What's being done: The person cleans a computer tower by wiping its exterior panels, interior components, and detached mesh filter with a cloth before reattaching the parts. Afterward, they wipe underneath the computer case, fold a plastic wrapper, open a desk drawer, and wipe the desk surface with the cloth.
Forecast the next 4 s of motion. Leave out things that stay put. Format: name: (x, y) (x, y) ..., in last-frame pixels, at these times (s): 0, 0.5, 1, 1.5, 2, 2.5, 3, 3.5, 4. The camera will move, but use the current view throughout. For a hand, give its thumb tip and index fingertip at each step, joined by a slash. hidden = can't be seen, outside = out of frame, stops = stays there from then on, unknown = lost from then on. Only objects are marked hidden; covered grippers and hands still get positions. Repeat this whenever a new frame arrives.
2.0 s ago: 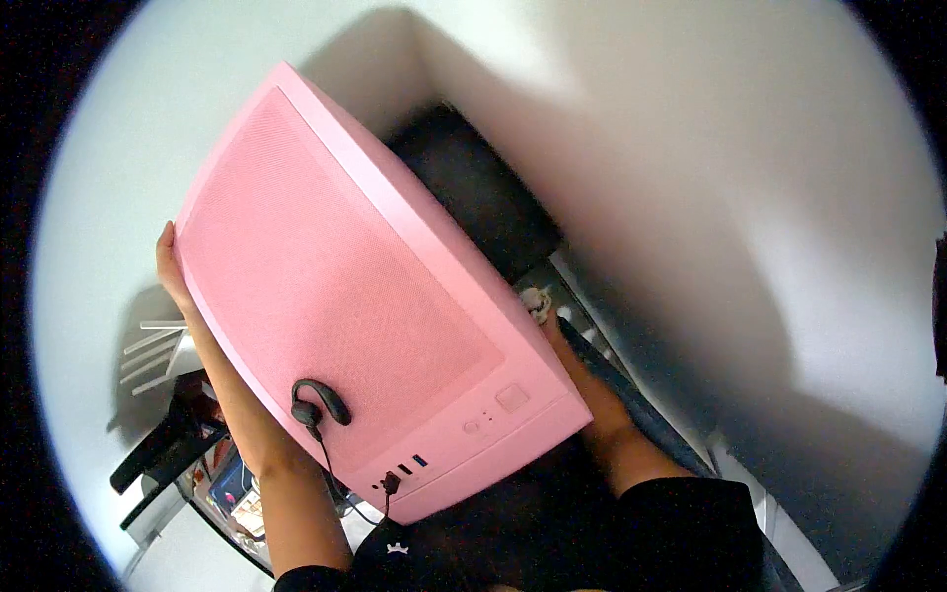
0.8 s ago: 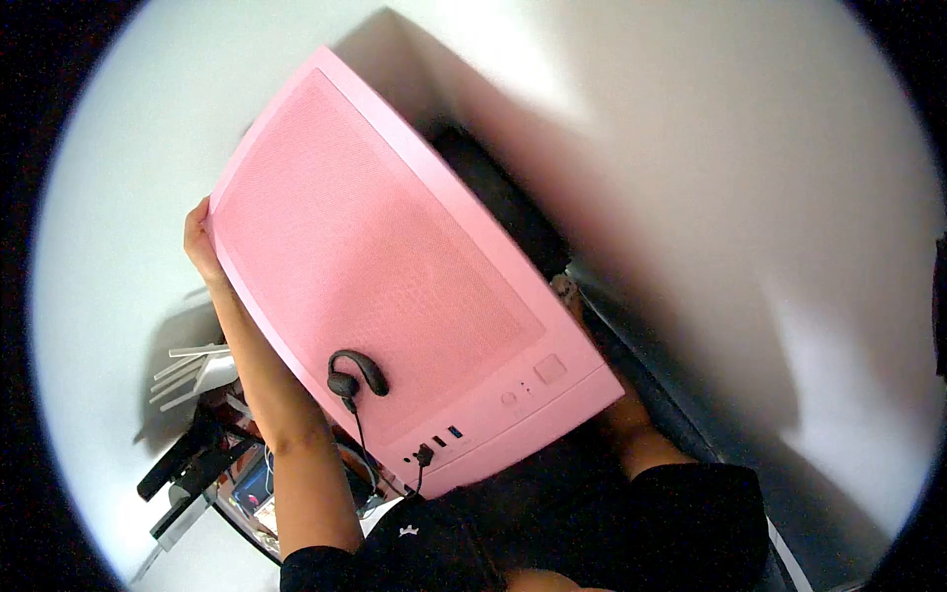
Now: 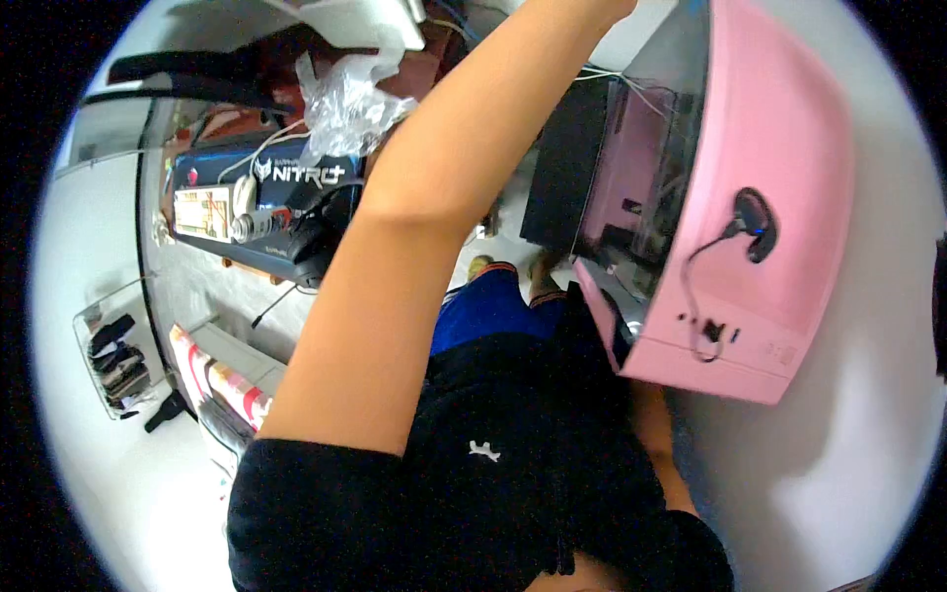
pink computer tower: (659, 187) (719, 206) stops
white cleaning cloth: (599, 256) (546, 220) (581, 152) (576, 84) (546, 184) (526, 325) (604, 328) (573, 310) (502, 328)

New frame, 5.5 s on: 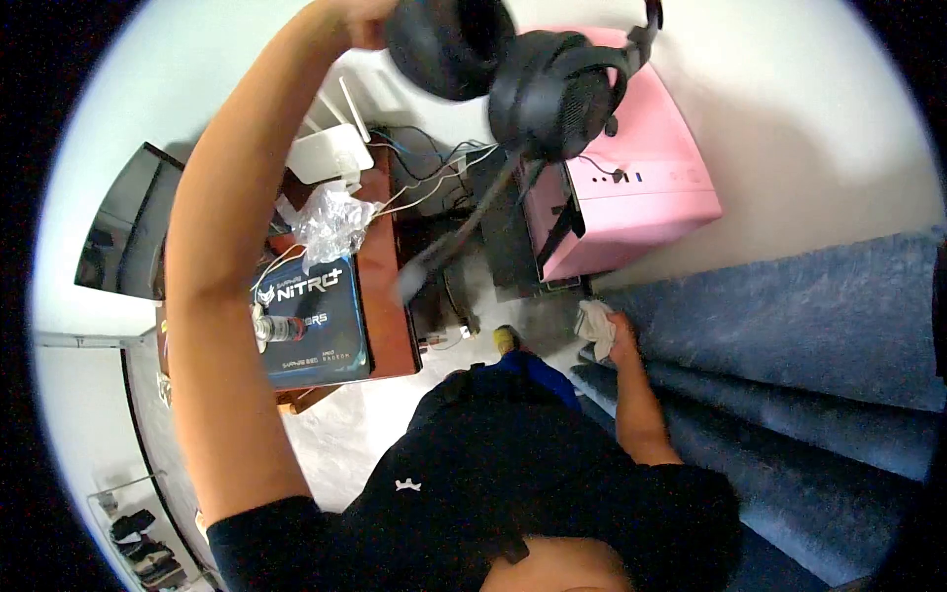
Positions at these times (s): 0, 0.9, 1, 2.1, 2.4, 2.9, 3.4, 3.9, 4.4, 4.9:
white cleaning cloth: (595, 327) (592, 319) (596, 314) (561, 275) (516, 306) (465, 308) (460, 320) (414, 322) (369, 307) (369, 307)
black headset with microphone: (525, 67) (583, 42) (564, 43) (598, 75) (602, 77) (607, 72) stops
clear plastic wrapper: (331, 222) (331, 222) (331, 222) (331, 222) (331, 222) (331, 222) (333, 217) (294, 203) (294, 217) (351, 222)
left hand: (444, 31)/(435, 33) (536, 16)/(535, 22) (519, 11)/(519, 17) (554, 35)/(548, 49) (554, 37)/(543, 50) (441, 185)/(451, 199) (345, 248)/(330, 234) (242, 221)/(240, 213) (213, 254)/(227, 240) (268, 249)/(277, 241)
right hand: (609, 315)/(600, 309) (611, 312)/(609, 291) (616, 305)/(610, 250) (570, 282)/(564, 238) (519, 311)/(505, 262) (462, 296)/(463, 285) (456, 307)/(461, 299) (402, 308)/(407, 297) (346, 248)/(337, 222) (382, 194)/(363, 211)

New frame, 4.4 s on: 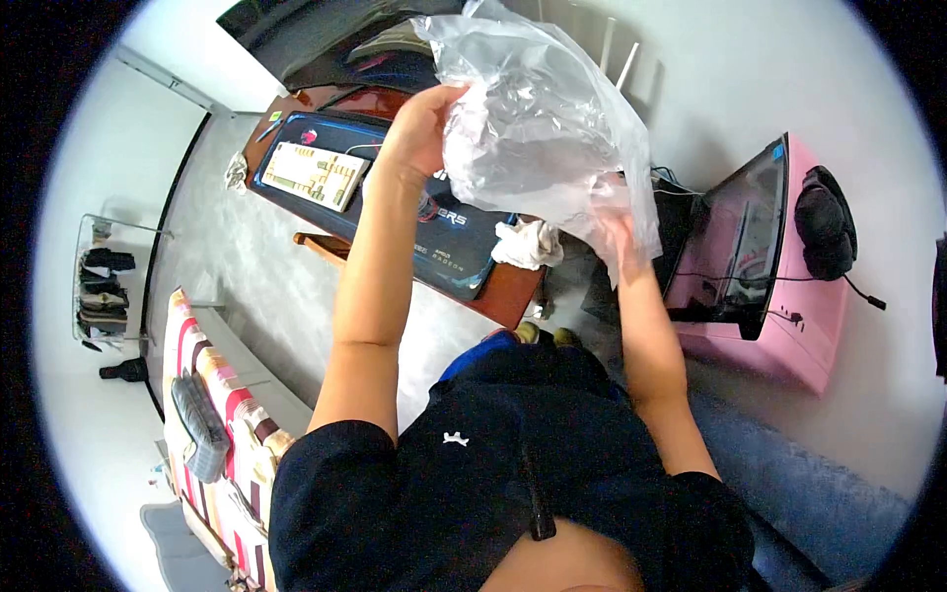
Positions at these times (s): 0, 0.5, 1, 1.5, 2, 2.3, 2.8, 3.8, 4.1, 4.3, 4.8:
clear plastic wrapper: (545, 126) (588, 175) (588, 217) (577, 254) (531, 325) (592, 400) (559, 444) (446, 441) (452, 443) (429, 439) (380, 399)
left hand: (458, 90)/(484, 91) (508, 134)/(523, 134) (540, 184)/(541, 161) (531, 213)/(550, 192) (574, 249)/(589, 246) (561, 355)/(586, 345) (550, 410)/(569, 383) (453, 426)/(472, 400) (451, 417)/(462, 398) (447, 409)/(448, 397) (404, 382)/(410, 377)
right hand: (587, 198)/(585, 166) (654, 185)/(614, 177) (653, 227)/(683, 190) (636, 297)/(656, 269) (567, 332)/(570, 296) (607, 371)/(618, 351) (586, 425)/(584, 405) (471, 443)/(495, 406) (482, 436)/(492, 425) (474, 427)/(477, 413) (413, 405)/(417, 390)

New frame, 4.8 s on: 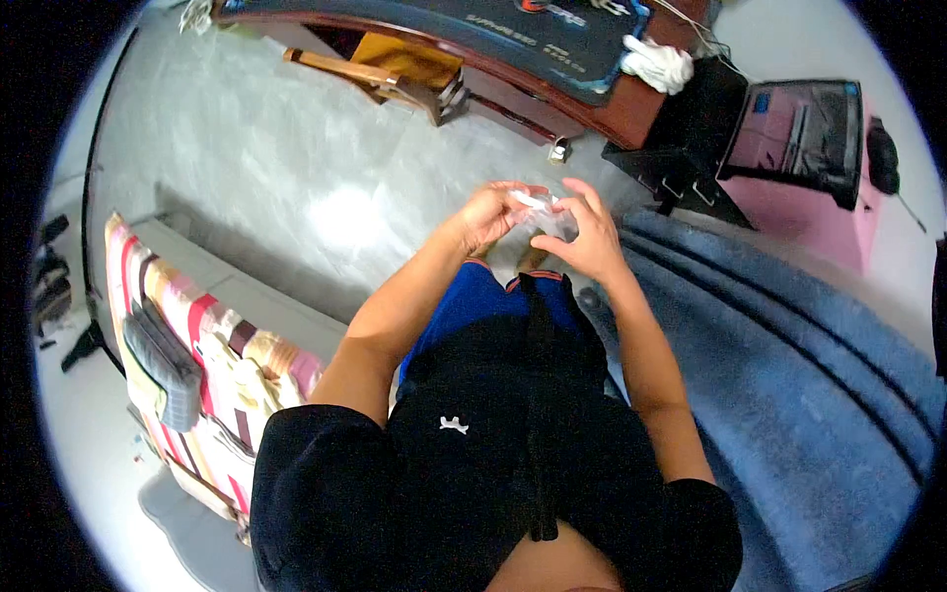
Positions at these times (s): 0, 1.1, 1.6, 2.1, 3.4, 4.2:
clear plastic wrapper: (545, 216) (527, 179) (522, 163) (532, 146) hidden hidden
red-brown wooden desk drawer: (511, 115) (511, 115) (499, 126) (493, 133) (516, 135) hidden
left hand: (522, 202)/(534, 195) (489, 149)/(491, 135) (498, 144)/(502, 132) (485, 174)/(486, 151) (513, 156)/(511, 148) (405, 259)/(414, 267)
right hand: (551, 231)/(559, 209) (530, 176)/(530, 171) (530, 168)/(531, 155) (537, 152)/(540, 150) (523, 226)/(524, 220) (641, 69)/(653, 55)

